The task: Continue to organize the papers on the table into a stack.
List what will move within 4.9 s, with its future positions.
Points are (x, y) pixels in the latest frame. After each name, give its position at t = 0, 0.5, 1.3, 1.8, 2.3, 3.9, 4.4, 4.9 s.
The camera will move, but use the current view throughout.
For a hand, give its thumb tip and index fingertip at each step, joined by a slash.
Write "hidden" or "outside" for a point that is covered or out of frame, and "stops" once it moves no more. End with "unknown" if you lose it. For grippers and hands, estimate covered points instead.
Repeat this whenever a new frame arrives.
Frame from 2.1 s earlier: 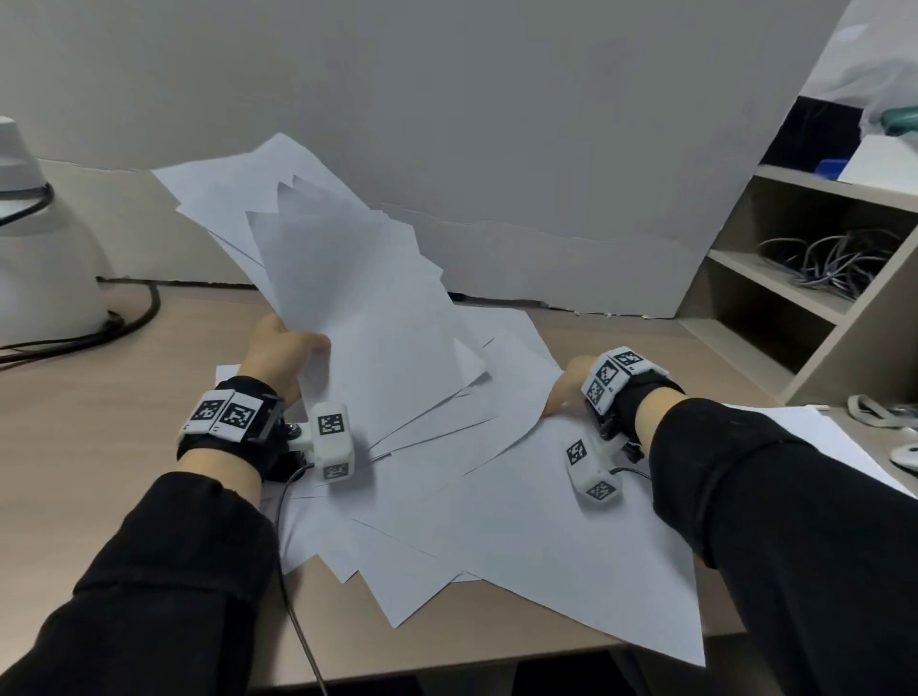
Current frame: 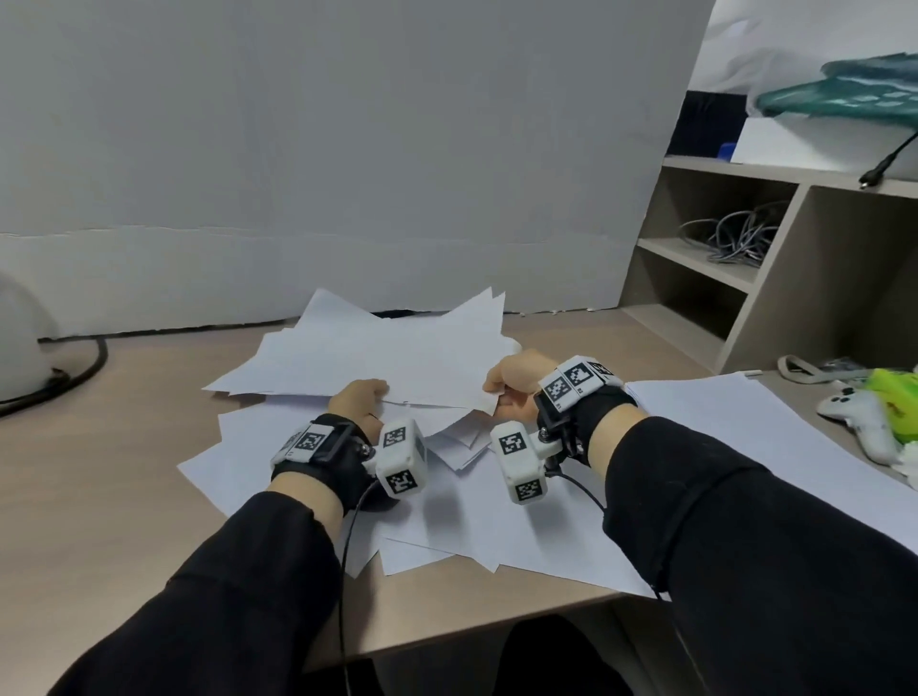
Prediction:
stack of white paper: (387, 359) (367, 353) (332, 343) (315, 323) (313, 329) (431, 339) (396, 386) (370, 402)
right hand: (489, 396)/(482, 390) (541, 434)/(575, 415) (555, 441)/(570, 421) (470, 412)/(500, 371) (486, 403)/(515, 383) (546, 321)/(542, 312) (464, 402)/(483, 404) (467, 392)/(468, 385)

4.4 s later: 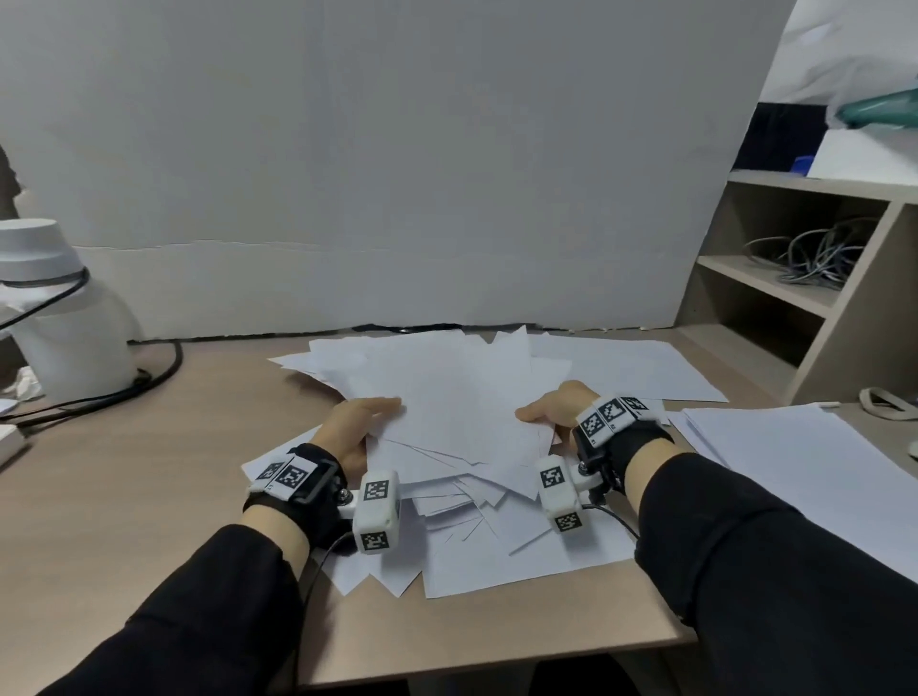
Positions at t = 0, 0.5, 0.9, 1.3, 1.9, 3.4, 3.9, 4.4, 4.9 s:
stack of white paper: (445, 402) (419, 416) (420, 410) (417, 408) (411, 410) (411, 423) (321, 362) (286, 349) (303, 357)
left hand: (402, 406)/(407, 413) (365, 416)/(370, 413) (352, 414)/(368, 420) (358, 429)/(368, 424) (374, 407)/(378, 411) (349, 426)/(339, 417) (249, 396)/(251, 372) (208, 395)/(204, 375) (250, 391)/(243, 366)
right hand: (513, 421)/(531, 424) (514, 411)/(516, 404) (553, 380)/(549, 373) (511, 414)/(512, 415) (487, 410)/(484, 401) (498, 388)/(508, 406) (484, 358)/(513, 375) (382, 272)/(415, 276) (392, 242)/(398, 226)

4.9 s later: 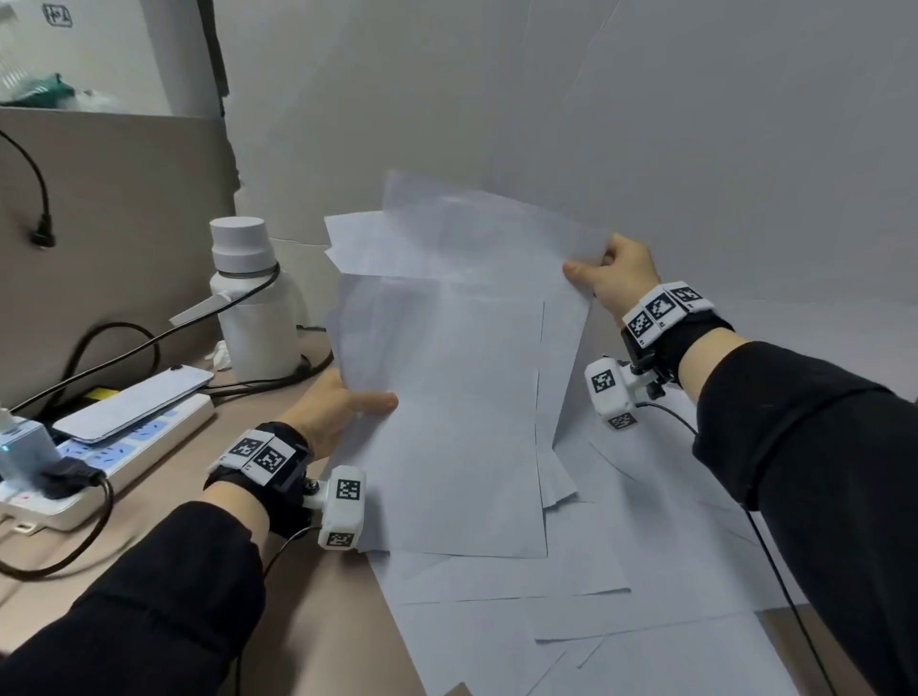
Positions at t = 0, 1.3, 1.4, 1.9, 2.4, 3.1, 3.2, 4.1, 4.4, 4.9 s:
stack of white paper: (452, 380) (444, 421) (437, 423) (426, 401) (437, 414) (393, 302) (398, 297) (461, 368) (460, 351) (448, 374)
left hand: (399, 408)/(395, 379) (399, 395)/(399, 380) (399, 394)/(399, 374) (385, 421)/(368, 428) (418, 423)/(412, 427) (352, 352)/(345, 325) (353, 340)/(349, 319) (411, 383)/(411, 366) (416, 357)/(422, 346) (390, 369)/(410, 358)
right hand: (565, 268)/(574, 250) (417, 262)/(360, 226) (404, 264)/(371, 262) (436, 226)/(437, 218) (478, 458)/(466, 459) (558, 403)/(559, 406) (569, 391)/(566, 393) (553, 259)/(575, 237) (389, 205)/(451, 166) (481, 197)/(486, 201)

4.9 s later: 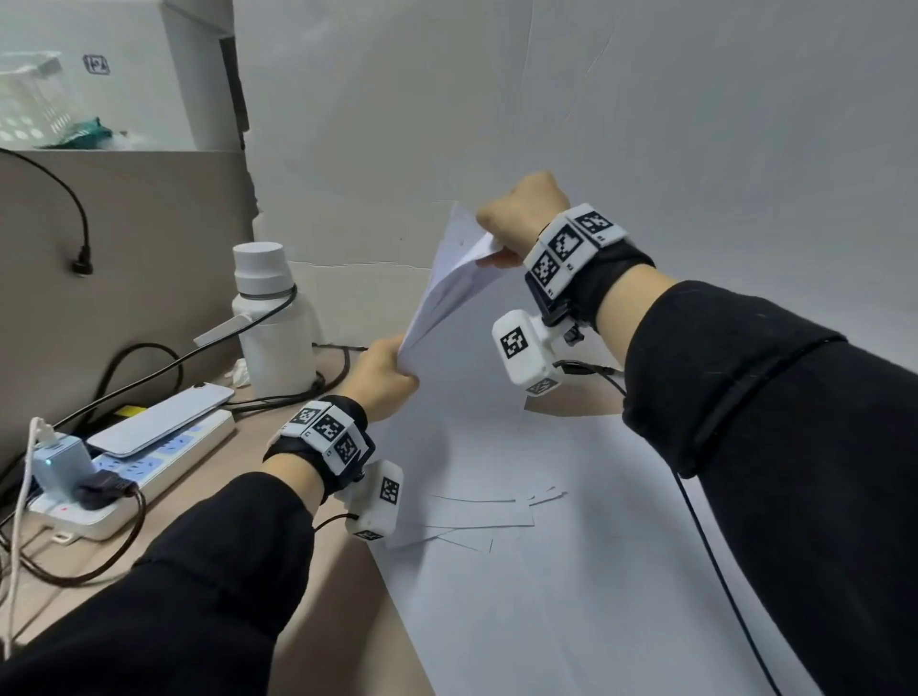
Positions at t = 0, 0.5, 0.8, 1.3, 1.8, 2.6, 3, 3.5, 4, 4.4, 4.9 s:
stack of white paper: (459, 387) (449, 376) (445, 360) (444, 417) (454, 440) (470, 318) (483, 266) (500, 293) (498, 285) (492, 266) (487, 289)
left hand: (403, 383)/(422, 372) (392, 401)/(386, 392) (403, 408)/(409, 407) (434, 415)/(444, 432) (392, 448)/(384, 452) (426, 332)/(419, 308) (443, 297)/(425, 275) (445, 273)/(414, 243) (447, 324)/(427, 300) (437, 303)/(436, 288) (452, 304)/(423, 259)
right hand: (487, 221)/(492, 225) (531, 178)/(525, 175) (512, 361)/(512, 362) (495, 457)/(470, 459) (564, 465)/(565, 445) (524, 298)/(538, 268) (542, 302)/(549, 291) (546, 289)/(581, 260) (560, 274)/(585, 267) (555, 288)/(576, 272) (531, 315)/(563, 288)

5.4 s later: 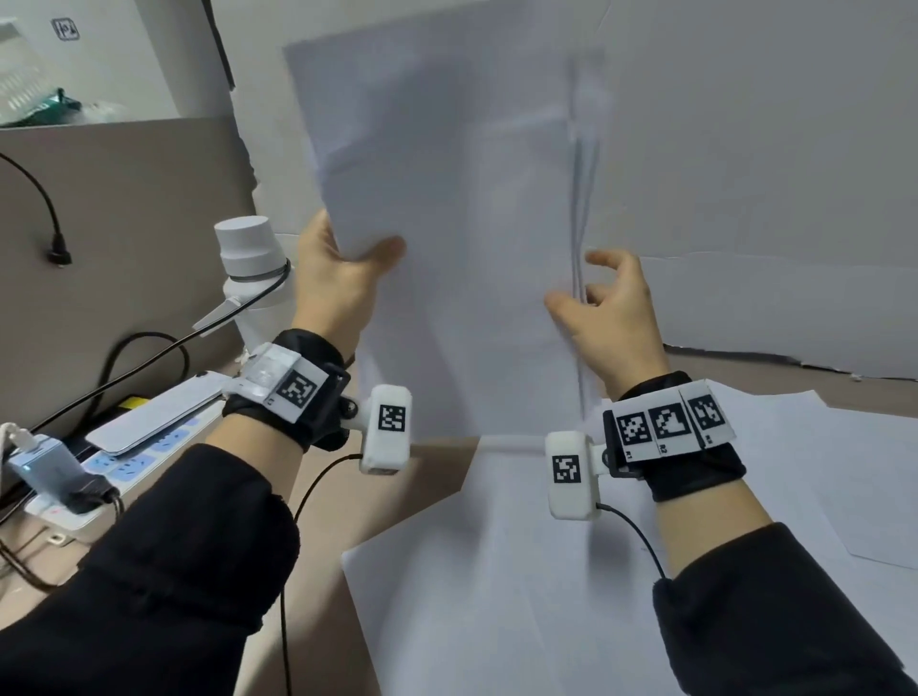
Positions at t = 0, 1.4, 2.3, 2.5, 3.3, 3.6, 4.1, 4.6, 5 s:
stack of white paper: (462, 237) (485, 345) (481, 345) (481, 353) (484, 329) (478, 347) stops
left hand: (400, 253)/(383, 222) (391, 346)/(373, 310) (399, 331)/(373, 293) (384, 336)/(363, 299) (395, 324)/(383, 305) (391, 325)/(327, 276) (373, 309)/(361, 255) (389, 315)/(365, 298) (390, 338)/(384, 320)
right hand: (550, 290)/(587, 256) (577, 344)/(581, 324) (574, 317)/(618, 260) (594, 298)/(680, 212) (589, 315)/(594, 303) (585, 333)/(596, 304) (582, 335)/(583, 326) (578, 342)/(576, 329) (584, 349)/(578, 328)

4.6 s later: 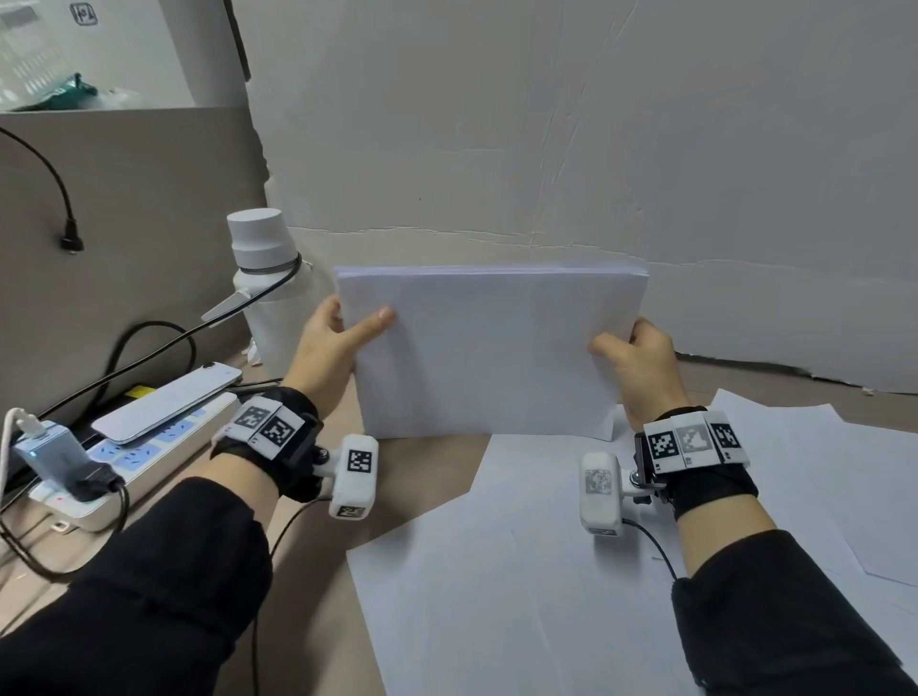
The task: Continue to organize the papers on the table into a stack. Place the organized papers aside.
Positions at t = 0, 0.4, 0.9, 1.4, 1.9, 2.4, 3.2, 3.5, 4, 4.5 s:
stack of white paper: (491, 352) (496, 348) (494, 343) (576, 255) outside hidden outside stops
spread of loose white sheets: (581, 552) (581, 552) (581, 552) (581, 552) (581, 552) (581, 552) (581, 552) (581, 552) (670, 585) (636, 555)
left hand: (401, 312)/(376, 294) (401, 336)/(394, 317) (403, 372)/(406, 350) (442, 277)/(382, 268) (785, 323)/(758, 300) outside outside (684, 541)/(617, 461) (595, 553)/(544, 416) (535, 414)/(459, 407)
right hand: (590, 346)/(588, 333) (596, 353)/(590, 332) (588, 370)/(578, 362) (681, 325)/(691, 318) outside unknown

